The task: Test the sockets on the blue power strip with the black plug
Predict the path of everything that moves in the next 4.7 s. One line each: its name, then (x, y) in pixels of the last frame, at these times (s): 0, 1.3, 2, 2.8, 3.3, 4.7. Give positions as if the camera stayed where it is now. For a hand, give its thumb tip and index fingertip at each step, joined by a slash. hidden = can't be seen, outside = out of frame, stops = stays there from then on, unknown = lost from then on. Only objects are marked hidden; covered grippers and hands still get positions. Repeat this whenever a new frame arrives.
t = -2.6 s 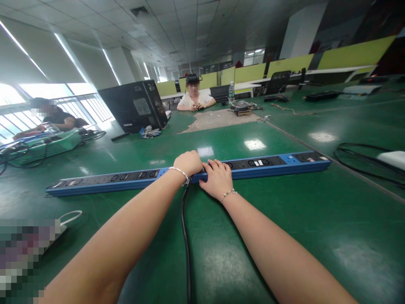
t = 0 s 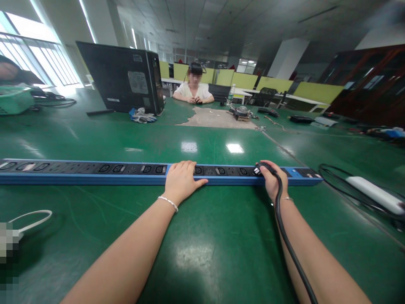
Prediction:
black power plug with cord: (260, 166) (255, 169) (255, 169) (291, 165) (285, 168) (282, 172)
right hand: (262, 167)/(260, 163) (254, 167)/(257, 173) (255, 168)/(256, 172) (293, 163)/(294, 172) (287, 164)/(292, 171) (284, 168)/(289, 173)

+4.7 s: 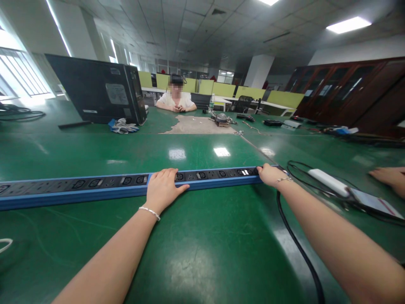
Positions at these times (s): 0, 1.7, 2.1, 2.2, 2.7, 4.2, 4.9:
black power plug with cord: (258, 171) (269, 166) (268, 168) (267, 168) (266, 168) (261, 167) (260, 167)
right hand: (259, 167)/(264, 171) (270, 163)/(275, 171) (268, 167)/(271, 173) (268, 168)/(271, 173) (266, 166)/(272, 171) (262, 167)/(264, 171) (261, 167)/(263, 171)

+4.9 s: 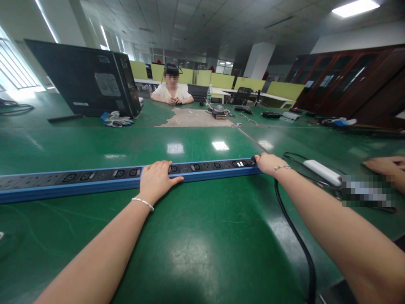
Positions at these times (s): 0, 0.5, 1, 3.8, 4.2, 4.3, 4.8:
black power plug with cord: (254, 159) (253, 161) (252, 162) (226, 164) (229, 157) (233, 149) (192, 165)
right hand: (255, 159)/(258, 162) (253, 159)/(256, 163) (252, 158)/(259, 162) (226, 160)/(232, 165) (232, 151)/(238, 155) (232, 150)/(238, 153) (192, 162)/(198, 173)

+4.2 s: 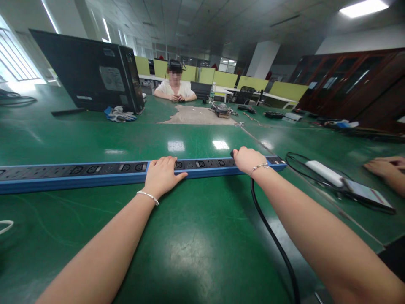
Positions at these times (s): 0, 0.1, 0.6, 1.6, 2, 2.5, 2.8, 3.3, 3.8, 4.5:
black power plug with cord: (234, 155) (238, 147) (197, 162) (193, 161) (191, 161) (190, 160) (190, 163) (192, 166) (190, 165) (192, 163)
left hand: (186, 172)/(178, 159) (186, 172)/(178, 159) (186, 173)/(177, 159) (186, 173)/(178, 160) (186, 173)/(178, 160) (186, 173)/(178, 160) (186, 173)/(178, 160) (185, 173)/(177, 159) (185, 173)/(177, 159) (195, 160)/(189, 155)
right hand: (237, 149)/(243, 154) (238, 148)/(243, 152) (198, 159)/(203, 169) unknown

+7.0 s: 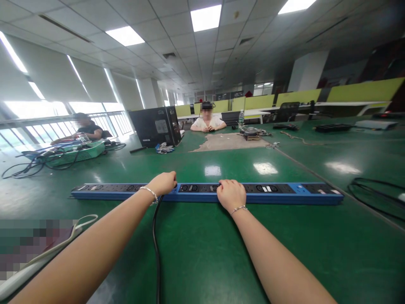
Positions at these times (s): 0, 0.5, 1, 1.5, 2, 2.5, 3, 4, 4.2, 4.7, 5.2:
black power plug with cord: (173, 184) (173, 186) (174, 186) (173, 187) (157, 169) (144, 183) (145, 183) (145, 187) (147, 185) (157, 181) (172, 183)
left hand: (176, 182)/(175, 182) (176, 183)/(175, 183) (177, 184)/(176, 183) (174, 184)/(175, 184) (161, 166)/(159, 164) (145, 181)/(142, 182) (146, 181)/(144, 182) (148, 184)/(148, 183) (148, 184)/(147, 183) (157, 177)/(155, 179) (173, 179)/(171, 180)

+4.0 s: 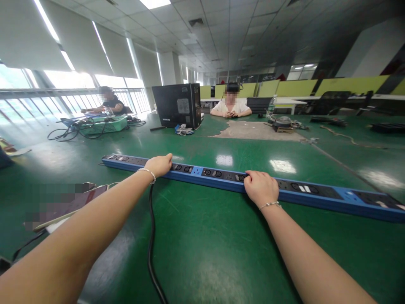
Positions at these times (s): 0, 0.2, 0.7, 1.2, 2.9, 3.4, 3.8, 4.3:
black power plug with cord: (168, 165) (169, 163) (180, 160) (195, 165) (206, 149) (227, 170) stops
left hand: (171, 162)/(170, 161) (171, 162)/(169, 162) (181, 157)/(178, 158) (197, 161)/(193, 162) (206, 147)/(202, 148) (230, 167)/(226, 166) (232, 169)/(228, 168) (231, 170)/(229, 167)

